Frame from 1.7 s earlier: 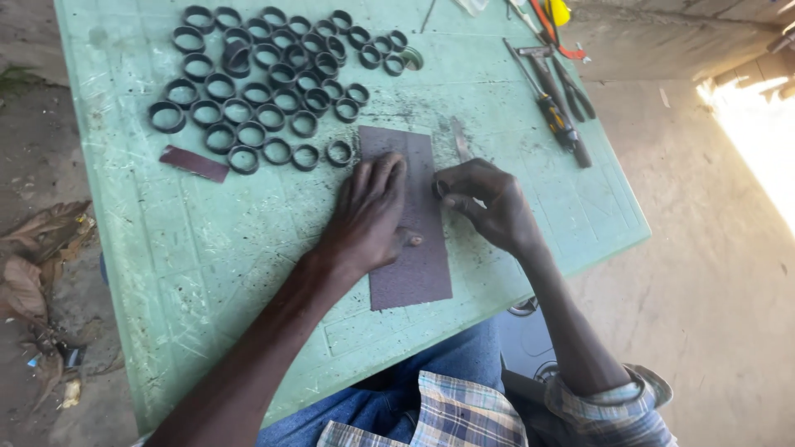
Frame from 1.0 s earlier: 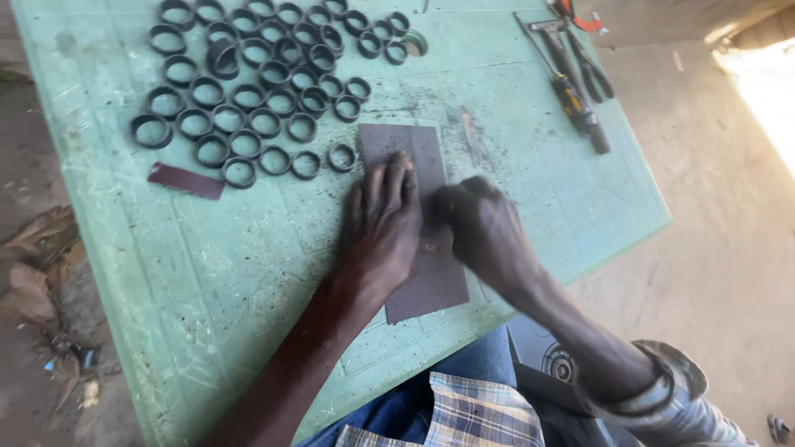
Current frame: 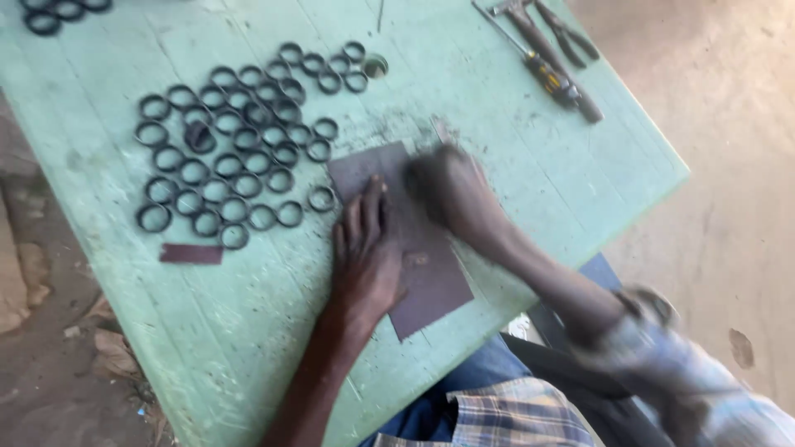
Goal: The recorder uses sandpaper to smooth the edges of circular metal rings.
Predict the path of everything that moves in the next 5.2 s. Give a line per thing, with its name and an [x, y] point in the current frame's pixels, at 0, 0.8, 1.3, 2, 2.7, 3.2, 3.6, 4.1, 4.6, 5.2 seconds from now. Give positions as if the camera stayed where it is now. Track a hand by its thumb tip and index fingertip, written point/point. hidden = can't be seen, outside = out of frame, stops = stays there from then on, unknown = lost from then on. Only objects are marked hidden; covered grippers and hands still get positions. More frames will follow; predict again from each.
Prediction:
black metal ring: [416, 178] [415, 197] [420, 207] [414, 209] [399, 180] [387, 183] [389, 172] [388, 181] [385, 172] [386, 165]
left hand: [414, 271]/[379, 186] [415, 263]/[371, 190] [405, 260]/[375, 184] [413, 258]/[367, 186] [372, 205]/[357, 158] [372, 203]/[352, 158] [370, 204]/[349, 160] [349, 226]/[357, 162] [356, 233]/[358, 162] [377, 231]/[340, 148]
right hand: [424, 183]/[419, 181] [414, 202]/[405, 180] [425, 210]/[412, 191] [411, 207]/[398, 187] [393, 195]/[390, 167] [395, 187]/[383, 166] [394, 176]/[382, 158] [401, 177]/[386, 169] [394, 178]/[382, 165] [398, 184]/[380, 173]

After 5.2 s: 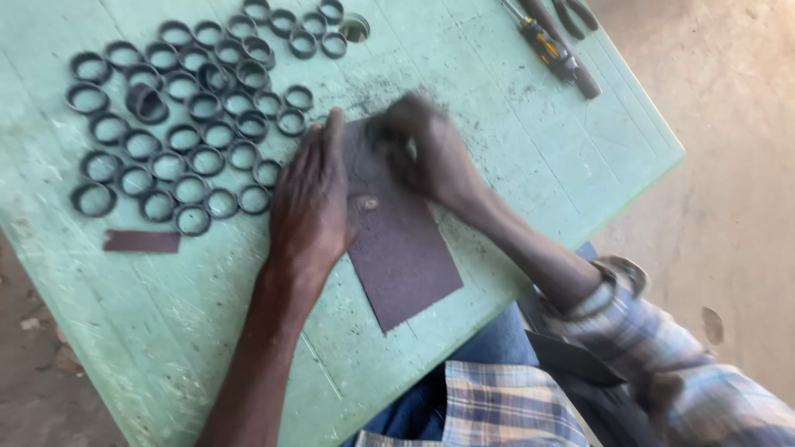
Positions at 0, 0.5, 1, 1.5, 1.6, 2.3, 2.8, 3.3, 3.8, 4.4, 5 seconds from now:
black metal ring: [380, 135] [378, 131] [381, 128] [385, 128] [373, 166] [377, 161] [372, 140] [368, 133] [369, 139] [386, 128] [370, 171]
left hand: [370, 209]/[329, 115] [369, 211]/[327, 113] [369, 210]/[324, 111] [370, 211]/[325, 113] [358, 220]/[329, 108] [371, 206]/[330, 107] [369, 207]/[329, 111] [368, 213]/[329, 111] [349, 217]/[333, 109] [366, 205]/[327, 111] [344, 207]/[334, 105]
right hand: [393, 157]/[374, 145] [390, 155]/[379, 144] [394, 153]/[383, 145] [401, 154]/[384, 142] [396, 153]/[375, 145] [389, 173]/[364, 160] [371, 146]/[355, 127] [380, 135]/[363, 119] [377, 145]/[367, 135] [388, 142]/[386, 80] [395, 160]/[367, 116]

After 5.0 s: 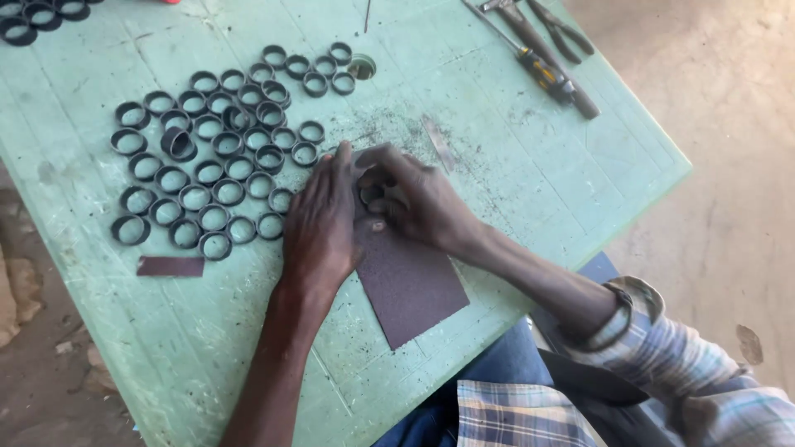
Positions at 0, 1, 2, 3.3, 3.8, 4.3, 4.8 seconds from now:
large maroon sandpaper sheet: [394, 245] [394, 243] [391, 245] [403, 250] [402, 230] stops
black metal ring: [373, 195] [378, 169] [377, 172] [406, 147] [407, 156] [404, 159] [407, 184]
left hand: [351, 229]/[340, 136] [378, 225]/[334, 138] [376, 231]/[314, 121] [384, 234]/[334, 131] [401, 190]/[391, 151] [381, 158]/[379, 193] [399, 189]/[392, 197]
right hand: [396, 184]/[368, 145] [379, 163]/[365, 157] [386, 189]/[368, 151] [392, 141]/[403, 129] [399, 157]/[397, 152] [407, 182]/[411, 178] [421, 197]/[415, 223]

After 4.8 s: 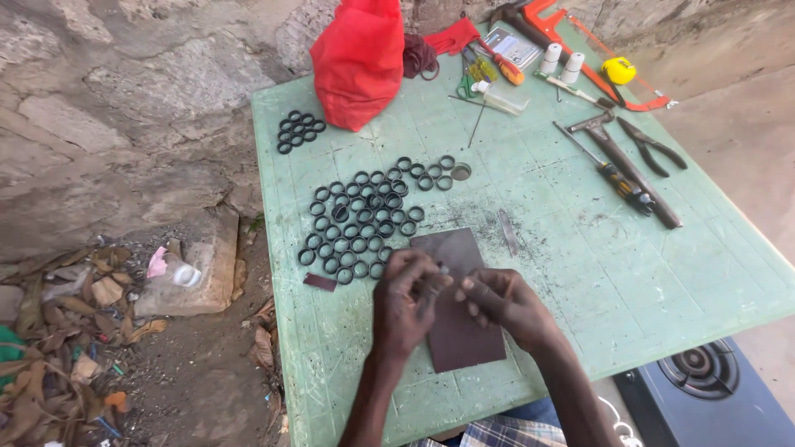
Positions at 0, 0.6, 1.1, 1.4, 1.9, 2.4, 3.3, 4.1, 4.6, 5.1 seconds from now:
large maroon sandpaper sheet: [457, 299] [457, 299] [457, 299] [457, 299] [457, 299] [467, 310] [446, 226] [464, 320] [486, 318] [482, 314]
black metal ring: [442, 273] [297, 179] [307, 155] [306, 162] stops
black metal ring: [339, 214] [339, 214] [339, 214] [339, 214] [357, 227] [503, 265] [570, 287] [471, 272] [470, 253] [464, 251]
left hand: [448, 276]/[443, 280] [300, 185]/[292, 169] [303, 159]/[296, 155] [323, 186]/[319, 184] [361, 232]/[354, 225] [436, 290]/[414, 280] [451, 264]/[454, 215] [447, 263]/[440, 261] [472, 291]/[459, 235] [461, 287]/[461, 270]
right hand: [469, 285]/[464, 304] [517, 270]/[512, 268] [516, 272]/[513, 272] [515, 270]/[511, 269] [527, 271]/[522, 271] [504, 263]/[502, 254] [576, 283]/[573, 278] [474, 286]/[470, 268] [467, 267]/[470, 240] [464, 259]/[467, 239]

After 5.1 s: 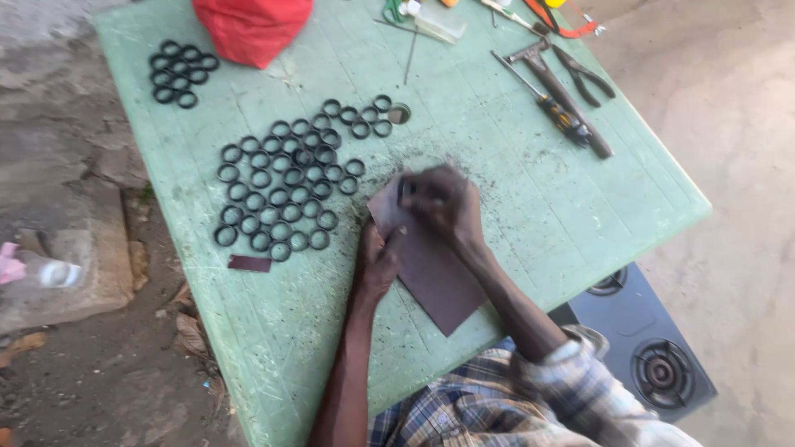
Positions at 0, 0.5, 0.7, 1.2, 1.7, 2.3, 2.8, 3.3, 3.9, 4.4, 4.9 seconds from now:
large maroon sandpaper sheet: [429, 253] [429, 252] [430, 251] [404, 172] [415, 268] [440, 300] [442, 293] [439, 257] [433, 258] stops
black metal ring: [406, 192] [412, 182] [395, 209] [387, 137] [387, 202] [394, 250] [397, 249] [396, 216] [403, 189] [401, 192] [401, 198]
left hand: [406, 230]/[404, 212] [407, 237]/[396, 226] [403, 235]/[401, 212] [403, 155]/[392, 86] [396, 242]/[382, 181] [403, 281]/[391, 226] [403, 269]/[394, 222] [397, 239]/[393, 183] [394, 247]/[389, 183] [397, 234]/[396, 189] [402, 237]/[395, 187]
right hand: [407, 201]/[409, 179] [410, 191]/[416, 169] [400, 218]/[400, 193] [392, 151]/[394, 116] [390, 218]/[385, 187] [394, 263]/[389, 247] [404, 262]/[394, 243] [395, 231]/[394, 208] [405, 199]/[399, 182] [403, 199]/[401, 190] [401, 210]/[402, 196]

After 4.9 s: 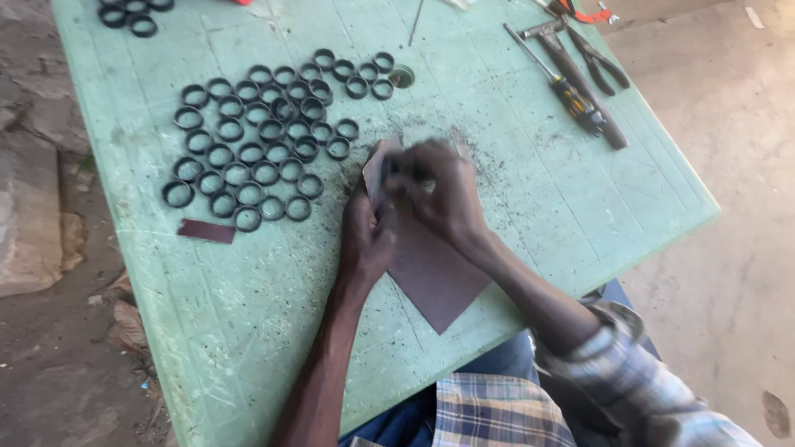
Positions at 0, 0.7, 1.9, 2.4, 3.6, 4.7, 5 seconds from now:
black metal ring: [391, 171] [389, 189] [397, 153] [393, 163] [398, 157] [394, 168] [382, 187]
left hand: [395, 212]/[390, 153] [387, 204]/[379, 148] [393, 221]/[388, 145] [391, 206]/[386, 167] [388, 207]/[384, 170] [387, 207]/[381, 160] [385, 211]/[386, 161]
right hand: [394, 181]/[396, 166] [387, 202]/[393, 186] [398, 159]/[401, 149] [396, 169]/[394, 162] [401, 162]/[403, 154] [394, 174]/[392, 159] [383, 201]/[382, 175]

